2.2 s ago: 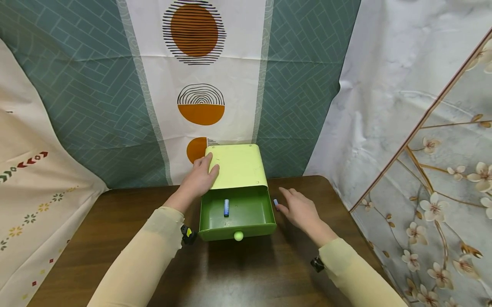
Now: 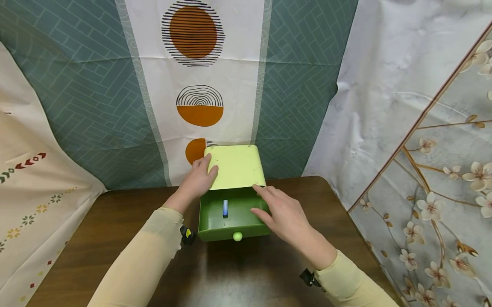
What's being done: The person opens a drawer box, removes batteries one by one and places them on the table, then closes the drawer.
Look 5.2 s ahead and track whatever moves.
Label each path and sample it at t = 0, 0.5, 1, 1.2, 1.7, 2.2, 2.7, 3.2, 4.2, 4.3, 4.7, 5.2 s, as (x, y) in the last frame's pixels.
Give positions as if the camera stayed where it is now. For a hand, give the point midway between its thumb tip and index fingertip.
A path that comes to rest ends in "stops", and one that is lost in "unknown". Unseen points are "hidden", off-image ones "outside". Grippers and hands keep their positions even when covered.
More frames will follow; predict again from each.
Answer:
right hand: (250, 201) (240, 205) (230, 206) (225, 208) (222, 209) (223, 214) (224, 214) (223, 214) (223, 215) (223, 215) (225, 216) (228, 216)

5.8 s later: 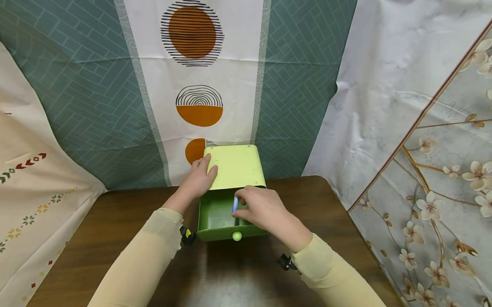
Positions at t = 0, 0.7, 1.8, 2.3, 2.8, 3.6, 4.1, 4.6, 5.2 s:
blue battery: (235, 205) (253, 199) (276, 198) (281, 199) (287, 203) (291, 211) stops
right hand: (234, 214) (251, 205) (272, 203) (278, 205) (284, 207) (288, 215) (288, 218) (288, 219) (287, 215)

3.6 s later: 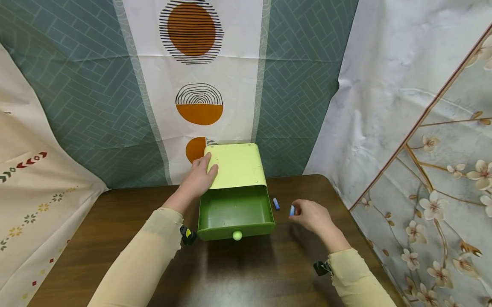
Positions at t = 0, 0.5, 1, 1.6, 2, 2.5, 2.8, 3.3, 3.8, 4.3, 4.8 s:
blue battery: (292, 211) (292, 214) (293, 215) (291, 212) (288, 207) (285, 204) (283, 203) stops
right hand: (289, 214) (289, 217) (289, 219) (288, 215) (286, 209) (281, 206) (280, 204) (278, 204) (277, 204) (280, 203) (281, 201)

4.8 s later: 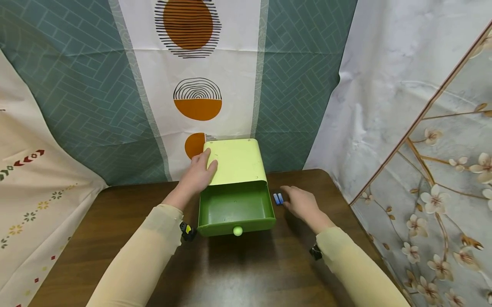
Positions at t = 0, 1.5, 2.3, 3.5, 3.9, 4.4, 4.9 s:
right hand: (281, 196) (269, 206) (258, 221) (236, 237) (234, 236) (234, 234) (233, 232)

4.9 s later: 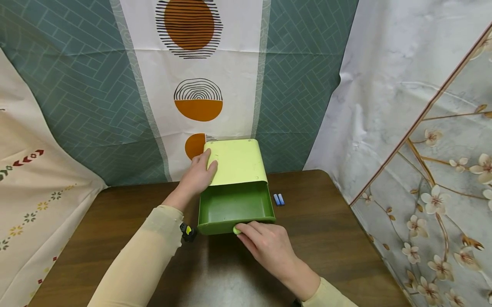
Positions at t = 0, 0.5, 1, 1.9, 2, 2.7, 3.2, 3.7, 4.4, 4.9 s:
green drawer with round knob: (236, 210) (236, 207) (236, 203) (235, 196) (235, 195) (234, 190) stops
right hand: (234, 233) (234, 227) (233, 220) (233, 205) (233, 204) (232, 196) (232, 195) (231, 194) (231, 194) (237, 200)

